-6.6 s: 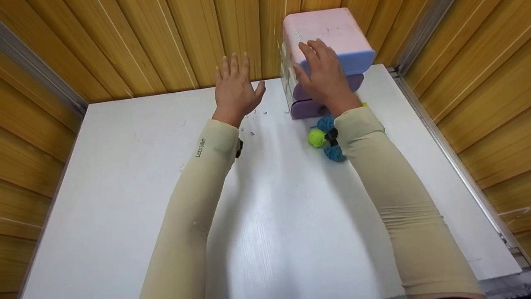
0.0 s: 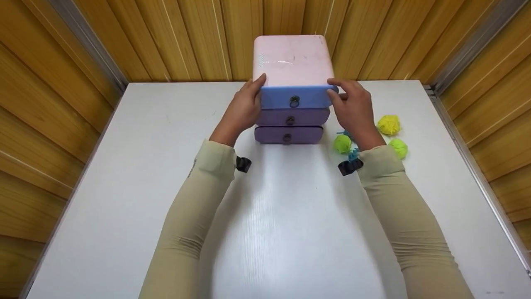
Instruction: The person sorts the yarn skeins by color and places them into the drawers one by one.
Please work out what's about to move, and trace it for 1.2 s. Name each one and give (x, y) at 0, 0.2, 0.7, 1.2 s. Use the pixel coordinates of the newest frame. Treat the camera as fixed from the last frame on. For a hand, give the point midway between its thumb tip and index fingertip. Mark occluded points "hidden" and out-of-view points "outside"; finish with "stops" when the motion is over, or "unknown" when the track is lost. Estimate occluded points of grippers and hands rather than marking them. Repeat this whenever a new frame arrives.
right hand: (332, 88) (332, 88) (337, 89) (328, 98)

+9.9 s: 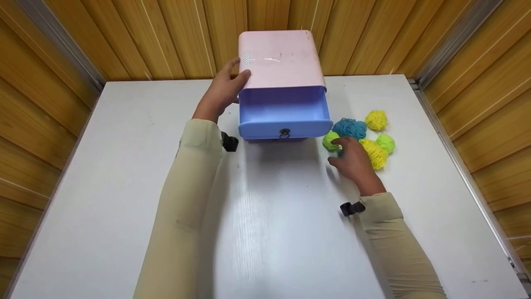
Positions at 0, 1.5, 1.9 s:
right hand: (336, 153) (346, 154) (346, 149)

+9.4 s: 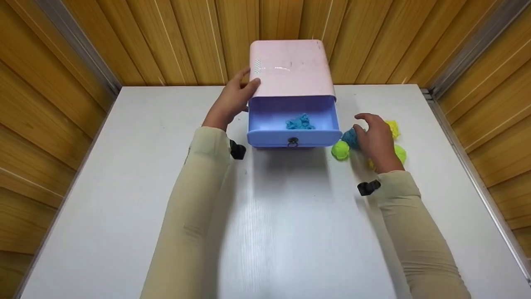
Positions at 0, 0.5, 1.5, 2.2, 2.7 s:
large teal yarn skein: (351, 138) (351, 138) (353, 136) (358, 129) (359, 122)
right hand: (359, 123) (358, 131) (359, 138) (368, 132) (369, 124)

